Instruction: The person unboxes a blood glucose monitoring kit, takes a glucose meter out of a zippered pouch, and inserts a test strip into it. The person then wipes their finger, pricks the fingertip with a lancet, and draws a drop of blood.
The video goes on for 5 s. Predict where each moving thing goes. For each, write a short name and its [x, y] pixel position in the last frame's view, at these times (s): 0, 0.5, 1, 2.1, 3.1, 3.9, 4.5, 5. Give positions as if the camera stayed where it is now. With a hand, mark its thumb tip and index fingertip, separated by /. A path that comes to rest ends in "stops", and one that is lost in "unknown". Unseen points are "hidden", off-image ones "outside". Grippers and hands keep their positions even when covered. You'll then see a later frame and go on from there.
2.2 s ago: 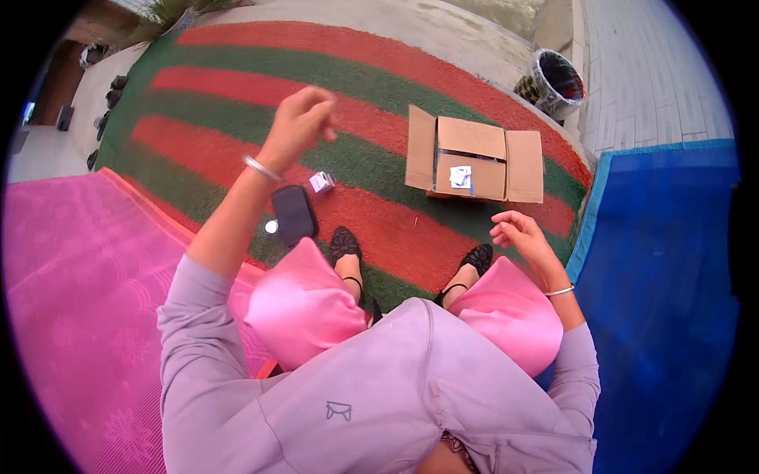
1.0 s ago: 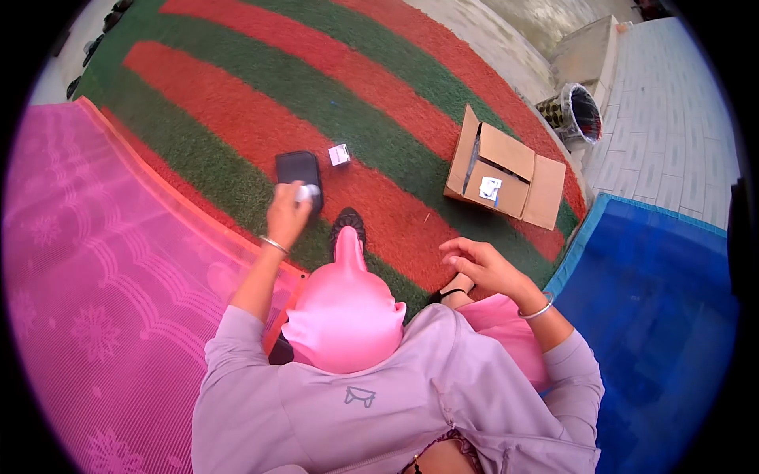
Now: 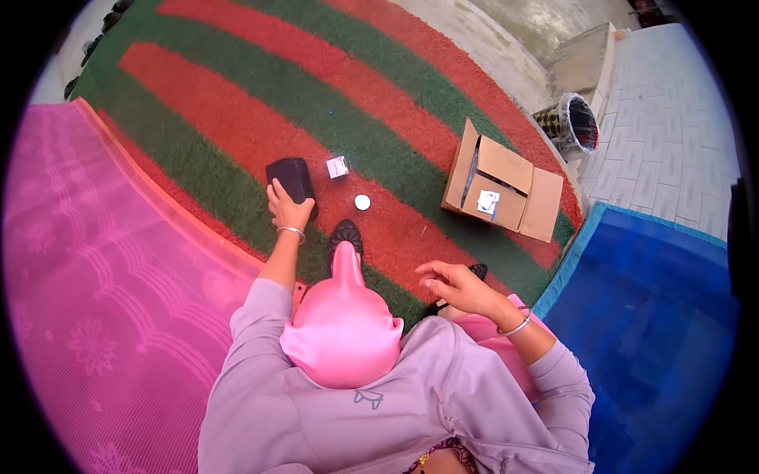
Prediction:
black zippered pouch: [292, 188] [400, 184] [586, 221] [508, 367] [546, 287] [502, 292] [492, 307] [501, 286]
white glucose meter: hidden hidden hidden hidden [561, 309] [526, 296] [538, 265] [496, 300]
left hand: [307, 199]/[273, 180] [386, 203]/[408, 177] [528, 323]/[522, 289] [598, 310]/[592, 293] [508, 295]/[544, 258] [543, 297]/[539, 260] [557, 277]/[546, 225] [556, 273]/[532, 219]
right hand: [429, 284]/[419, 273] [492, 210]/[427, 186] [638, 267]/[607, 217] [566, 370]/[512, 335] [580, 306]/[558, 288] [555, 323]/[535, 249] [529, 336]/[515, 260] [559, 284]/[502, 260]

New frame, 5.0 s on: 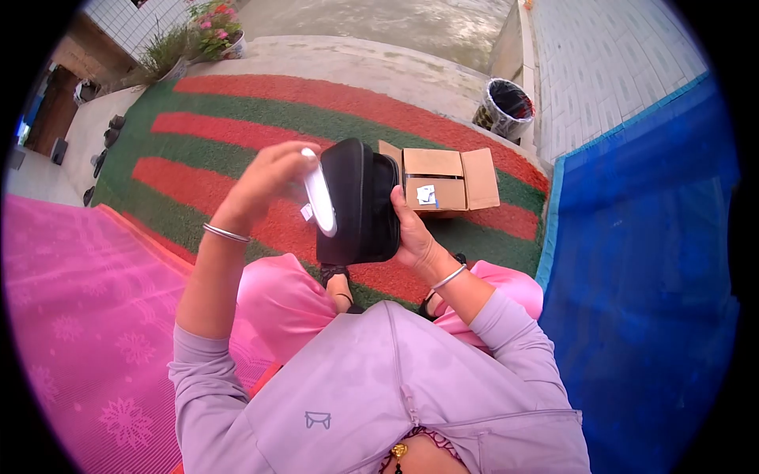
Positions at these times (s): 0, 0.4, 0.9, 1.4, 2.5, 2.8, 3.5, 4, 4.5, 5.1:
white test strip vial: [331, 230] [331, 230] [331, 230] [331, 230] [331, 230] [331, 226] [333, 211] [364, 281] [366, 337] [388, 325]
black zippered pouch: [357, 204] [345, 220] [334, 201] [266, 202] [286, 243] stops
white glucose meter: [318, 193] [341, 216] [329, 193] [257, 197] [286, 240] stops
left hand: [309, 156]/[321, 150] [357, 196]/[328, 168] [287, 165]/[303, 170] [229, 196]/[238, 193] [267, 243]/[265, 239] [333, 233]/[340, 221] [328, 212]/[329, 194] [355, 280]/[357, 260] [364, 290]/[371, 297] [367, 314]/[375, 306]
right hand: [399, 185]/[359, 192] [373, 198]/[339, 199] [354, 162]/[321, 178] [343, 169]/[327, 181] [365, 238]/[360, 241] [367, 244]/[362, 247] [325, 224]/[326, 206] [362, 298]/[350, 292] [367, 363]/[353, 338] [377, 351]/[382, 277]

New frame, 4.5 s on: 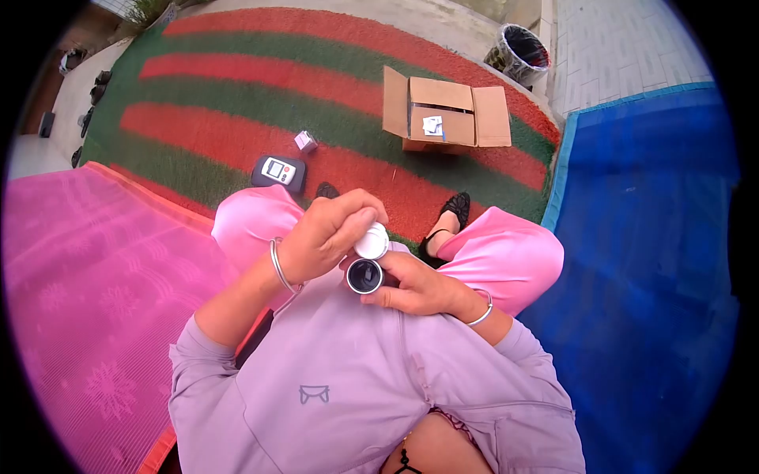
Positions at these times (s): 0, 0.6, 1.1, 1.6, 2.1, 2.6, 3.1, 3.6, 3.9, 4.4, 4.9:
white test strip vial: [365, 274] [392, 260] [380, 276] [421, 234] [402, 222] [413, 230] [404, 228] [408, 230] [406, 227] [403, 220] [405, 216]
left hand: [366, 214]/[374, 224] [369, 243]/[380, 234] [381, 216]/[368, 235] [356, 205]/[364, 182] [382, 245]/[396, 216] [394, 256]/[406, 234] [388, 253]/[394, 237] [391, 257]/[396, 240] [397, 253]/[400, 238] [388, 231]/[406, 210] [374, 211]/[383, 198]
right hand: [365, 306]/[349, 275] [380, 292]/[388, 201] [374, 297]/[388, 219] [399, 242]/[415, 207] [398, 225]/[396, 192] [404, 228]/[411, 205] [399, 228]/[405, 202] [397, 234]/[407, 202] [396, 236]/[404, 195] [391, 236]/[409, 181] [383, 239]/[413, 175]

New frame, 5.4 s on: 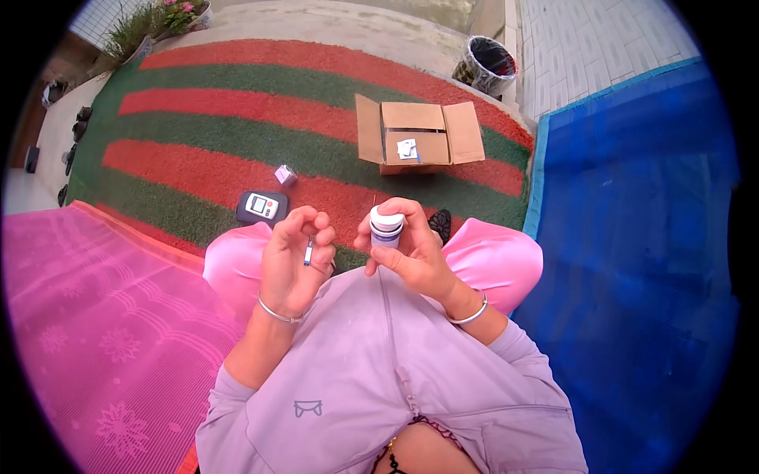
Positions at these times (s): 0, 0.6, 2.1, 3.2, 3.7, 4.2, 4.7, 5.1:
white test strip vial: [385, 230] [354, 208] [351, 181] stops
thin test strip: [308, 252] [203, 221] [262, 186] [264, 177] [264, 183] [262, 181] [260, 179] [242, 197]
left hand: [300, 216]/[312, 215] [186, 195]/[194, 188] [242, 169]/[262, 156] [258, 180]/[264, 181] [263, 185]/[264, 186] [258, 187]/[263, 183] [258, 183]/[258, 180] [240, 200]/[241, 199]
right hand: [374, 251]/[378, 208] [348, 193]/[347, 187] [268, 183]/[270, 180] [265, 175]/[267, 178] [264, 184]/[267, 186] stops

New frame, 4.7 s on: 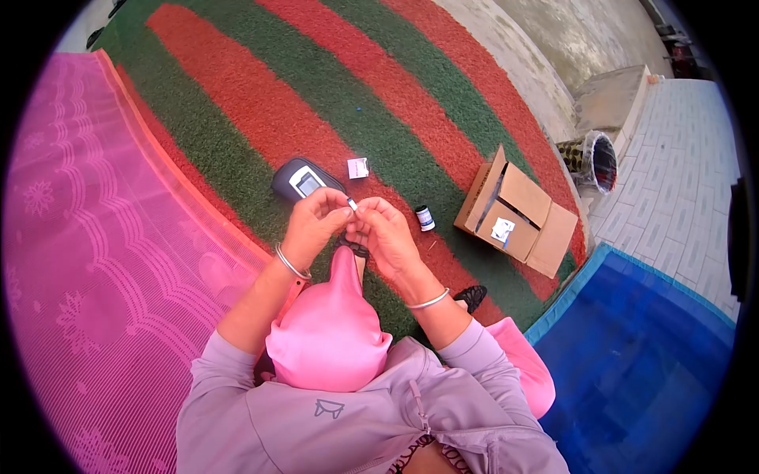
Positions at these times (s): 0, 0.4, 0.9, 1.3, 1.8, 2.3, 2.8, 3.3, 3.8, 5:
white glucose meter: [308, 184] [308, 184] [309, 185] [317, 192] [403, 219] [506, 417] [513, 424] [507, 426] [507, 432] [373, 229]
thin test strip: [352, 205] [301, 187] [314, 196] [328, 207] [359, 229] [526, 396] [543, 416] [542, 435] [535, 436] [365, 196]
left hand: [347, 210]/[348, 204] [298, 191]/[299, 189] [295, 190]/[293, 190] [301, 196]/[301, 196] [350, 212]/[352, 216] [511, 365]/[504, 365] [530, 392]/[520, 389] [526, 409]/[518, 409] [513, 410]/[509, 411] [352, 229]/[358, 225]
right hand: [359, 209]/[357, 211] [348, 200]/[343, 199] [322, 188]/[326, 180] [333, 187]/[329, 190] [434, 197]/[384, 190] [530, 378]/[480, 340] [539, 399]/[489, 341] [533, 400]/[485, 353] [534, 406]/[485, 364] [393, 220]/[374, 216]

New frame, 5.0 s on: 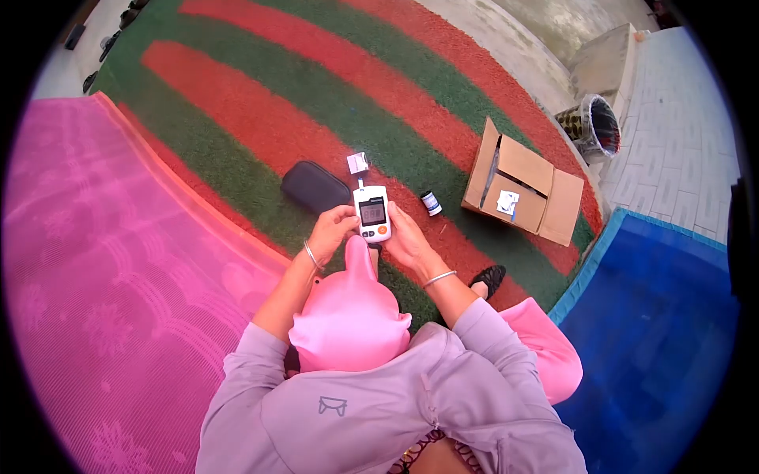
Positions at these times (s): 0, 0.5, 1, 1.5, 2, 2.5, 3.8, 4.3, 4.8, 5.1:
white glucose meter: [372, 213] [313, 192] stops
thin test strip: [361, 182] [299, 170] stops
small white alcohol wipe: [508, 203] [508, 203] [508, 203] [508, 203] [505, 199] [530, 214] [499, 390] [484, 406] [493, 396] [486, 398]
left hand: [355, 218]/[361, 214] [302, 195]/[306, 195] [302, 192]/[304, 191] [292, 208]/[295, 204] [311, 222]/[316, 217] [301, 200]/[307, 186] [490, 400]/[512, 400] [489, 412]/[491, 412] [483, 414]/[499, 416] [481, 416]/[491, 413]
right hand: [391, 202]/[373, 202] [403, 216]/[389, 214] [425, 247]/[417, 246] [514, 226]/[514, 227] [503, 205]/[510, 199] [532, 219]/[530, 215] [563, 404]/[506, 374] [554, 430]/[492, 393] [562, 408]/[503, 388] [560, 419]/[496, 395]

